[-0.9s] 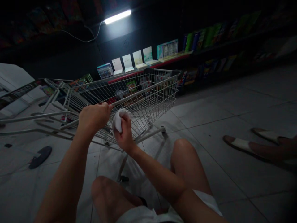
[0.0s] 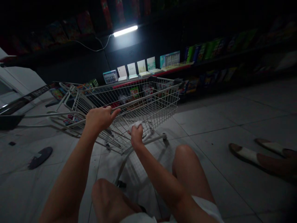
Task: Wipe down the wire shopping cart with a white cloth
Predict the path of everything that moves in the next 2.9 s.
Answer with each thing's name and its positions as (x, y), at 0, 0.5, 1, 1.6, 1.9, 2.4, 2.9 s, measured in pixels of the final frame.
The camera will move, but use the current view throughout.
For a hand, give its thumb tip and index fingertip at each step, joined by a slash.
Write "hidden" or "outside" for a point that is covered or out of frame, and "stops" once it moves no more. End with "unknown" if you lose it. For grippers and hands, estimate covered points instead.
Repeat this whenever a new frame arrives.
white cloth: (135, 128) (139, 131) (139, 133) (146, 125) (141, 102) (142, 109) (142, 115)
left hand: (119, 110)/(109, 114) (121, 116)/(107, 115) (121, 117)/(106, 115) (118, 115)/(105, 118) (136, 101)/(127, 107) (135, 104)/(128, 106) (132, 105)/(125, 108)

